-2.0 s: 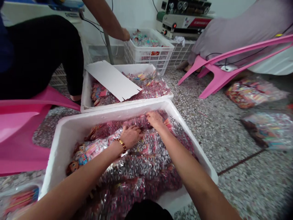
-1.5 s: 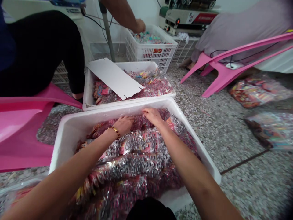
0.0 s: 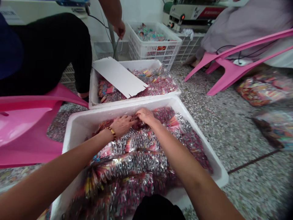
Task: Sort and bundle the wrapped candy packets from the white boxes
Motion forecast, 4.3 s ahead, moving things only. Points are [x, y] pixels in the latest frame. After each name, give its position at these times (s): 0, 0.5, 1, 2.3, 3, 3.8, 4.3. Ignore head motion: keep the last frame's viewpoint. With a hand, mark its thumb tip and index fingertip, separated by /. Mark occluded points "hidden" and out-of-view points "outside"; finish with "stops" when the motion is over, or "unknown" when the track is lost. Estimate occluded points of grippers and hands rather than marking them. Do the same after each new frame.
left hand: [129, 124]/[136, 122] [131, 123]/[134, 119] [131, 123]/[134, 118] [131, 123]/[131, 123] [126, 121]/[129, 123] [126, 127]/[130, 125] [126, 128]/[128, 127]
right hand: [138, 116]/[135, 117] [135, 125]/[136, 125] [138, 122]/[138, 126] [138, 119]/[136, 120] [138, 117]/[137, 118] [134, 120]/[137, 120] [134, 118]/[136, 119]

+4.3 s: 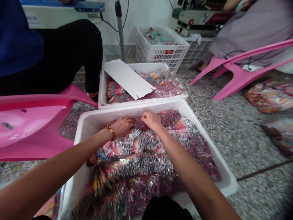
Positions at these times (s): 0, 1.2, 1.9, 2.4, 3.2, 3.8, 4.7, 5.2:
left hand: [132, 128]/[134, 128] [129, 127]/[128, 126] [129, 124]/[128, 125] [129, 124]/[128, 125] [127, 123]/[127, 126] [130, 124]/[128, 125] [127, 124]/[127, 125] [128, 124]/[127, 126]
right hand: [141, 119]/[142, 120] [134, 120]/[134, 122] [134, 121]/[133, 121] [133, 121]/[132, 121] [132, 122]/[131, 122] [133, 122]/[131, 123] [133, 123]/[129, 123] [135, 124]/[131, 125]

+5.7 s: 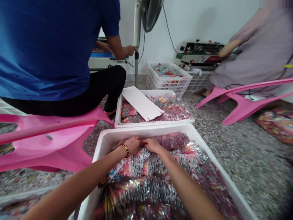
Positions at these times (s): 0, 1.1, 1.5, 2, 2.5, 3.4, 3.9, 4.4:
left hand: [139, 145]/[139, 145] [130, 125]/[132, 125] [129, 121]/[131, 121] [130, 119]/[128, 120] [127, 118]/[127, 120] [123, 117]/[124, 117] [125, 120]/[128, 119] [142, 114]/[135, 113]
right hand: [145, 145]/[139, 146] [145, 146]/[140, 146] [145, 146]/[140, 146] [146, 145]/[140, 144] [168, 131]/[163, 129] unknown

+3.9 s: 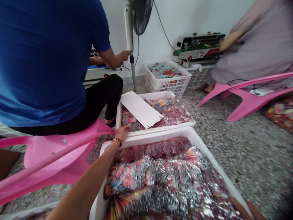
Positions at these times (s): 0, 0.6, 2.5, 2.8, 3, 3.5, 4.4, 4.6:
white cardboard sheet: [141, 109] [141, 109] hidden hidden hidden hidden [229, 73] [197, 89]
left hand: [125, 129]/[129, 127] [141, 122]/[134, 121] unknown

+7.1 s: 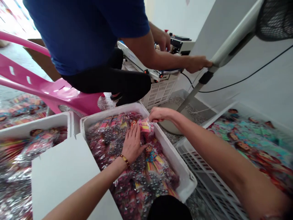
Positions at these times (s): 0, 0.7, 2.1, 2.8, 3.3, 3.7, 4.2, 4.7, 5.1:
bunch of cartoon-printed candy packets: [145, 129] [138, 144] [142, 146] [142, 148] [144, 150] [144, 148] [144, 151] [149, 156] [149, 155]
left hand: [146, 142]/[140, 125] [144, 148]/[143, 143] [150, 153]/[147, 140] [152, 156]/[148, 145] [152, 156]/[148, 144] [152, 156]/[149, 144] [152, 156]/[149, 146] [152, 154]/[154, 152] [153, 155]/[155, 151]
right hand: [150, 121]/[155, 122] [145, 128]/[147, 126] [156, 134]/[156, 130] [157, 138]/[160, 135] [153, 137]/[158, 135] [156, 141]/[157, 132] [155, 138]/[154, 136] [159, 139]/[159, 131] [159, 140]/[159, 136]

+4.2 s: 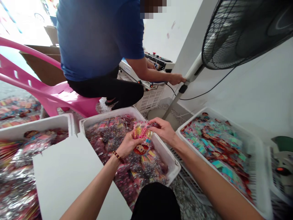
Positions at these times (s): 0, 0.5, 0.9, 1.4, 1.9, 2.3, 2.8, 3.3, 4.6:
bunch of cartoon-printed candy packets: [141, 137] [145, 140] [145, 140] [145, 142] [145, 146] [143, 146] [143, 146] [140, 138] [142, 143]
left hand: [148, 139]/[145, 135] [148, 137]/[148, 139] [149, 138]/[149, 139] [151, 145]/[147, 143] [151, 147]/[148, 147] [150, 146]/[147, 147] [148, 147]/[145, 147] [141, 138]/[142, 135] [142, 134]/[138, 137]
right hand: [149, 127]/[149, 126] [152, 128]/[152, 123] [152, 130]/[152, 128] [149, 131]/[145, 129] [147, 134]/[145, 133] [147, 133]/[144, 131] [146, 134]/[141, 134] [136, 143]/[138, 133] [143, 138]/[141, 135]

